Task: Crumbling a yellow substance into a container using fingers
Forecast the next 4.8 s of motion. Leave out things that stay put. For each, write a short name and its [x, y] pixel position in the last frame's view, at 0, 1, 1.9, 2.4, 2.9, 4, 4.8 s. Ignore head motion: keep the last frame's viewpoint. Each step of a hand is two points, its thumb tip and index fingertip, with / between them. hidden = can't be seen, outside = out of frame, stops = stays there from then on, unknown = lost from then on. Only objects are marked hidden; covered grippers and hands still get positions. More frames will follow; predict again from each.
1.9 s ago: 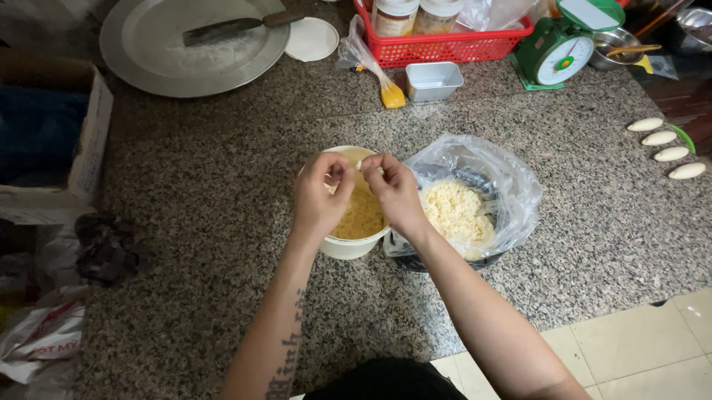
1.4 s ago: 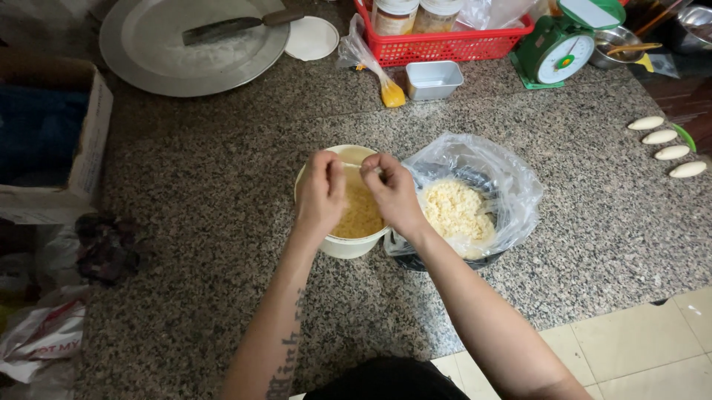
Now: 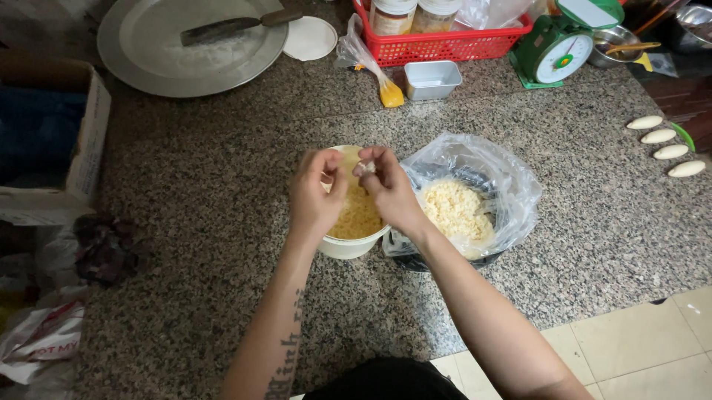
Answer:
left hand: [342, 171]/[340, 161] [360, 179]/[356, 169] [343, 163]/[343, 164] [344, 166]/[340, 171] [355, 171]/[346, 164] [346, 163]/[344, 164] [332, 159]/[333, 163]
right hand: [364, 176]/[361, 153] [364, 168]/[360, 148] [359, 169]/[358, 164] [363, 162]/[358, 167] [371, 164]/[363, 146] [368, 172]/[349, 163] [365, 166]/[361, 170]

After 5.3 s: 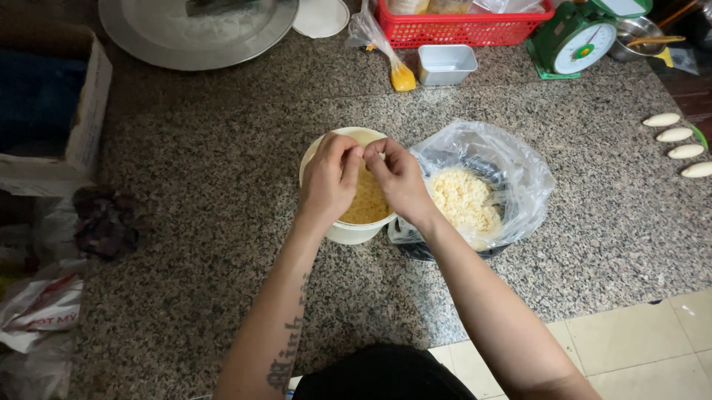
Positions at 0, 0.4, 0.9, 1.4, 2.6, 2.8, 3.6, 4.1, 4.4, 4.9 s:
left hand: [359, 150]/[356, 150] [361, 150]/[355, 149] [360, 150]/[357, 152] [357, 152]/[353, 151] [361, 155]/[358, 156] [345, 147]/[347, 146] [362, 157]/[358, 157] [356, 155]/[357, 155] [340, 147]/[341, 150] [343, 146]/[346, 145]
right hand: [369, 153]/[364, 156] [373, 146]/[368, 155] [365, 153]/[364, 155] [377, 146]/[372, 151] [370, 161]/[358, 138] [379, 155]/[367, 134] [370, 160]/[355, 137] [366, 158]/[363, 158] [380, 148]/[376, 149] [370, 152]/[368, 153]

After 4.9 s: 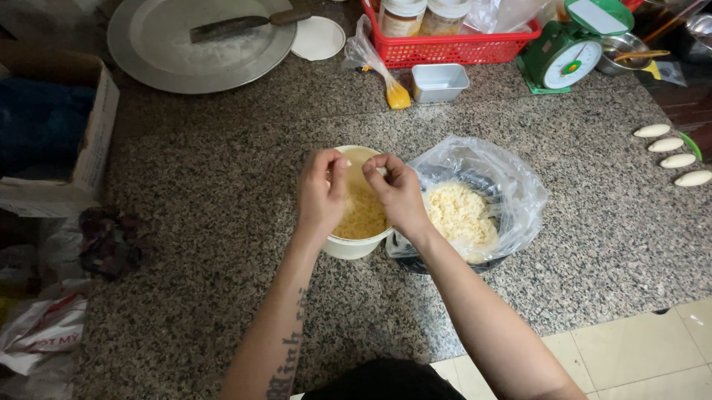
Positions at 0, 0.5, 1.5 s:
left hand: [340, 162]/[342, 162] [359, 173]/[358, 168] [358, 173]/[357, 159]
right hand: [366, 168]/[364, 169] [366, 178]/[348, 176] [465, 219]/[465, 187]

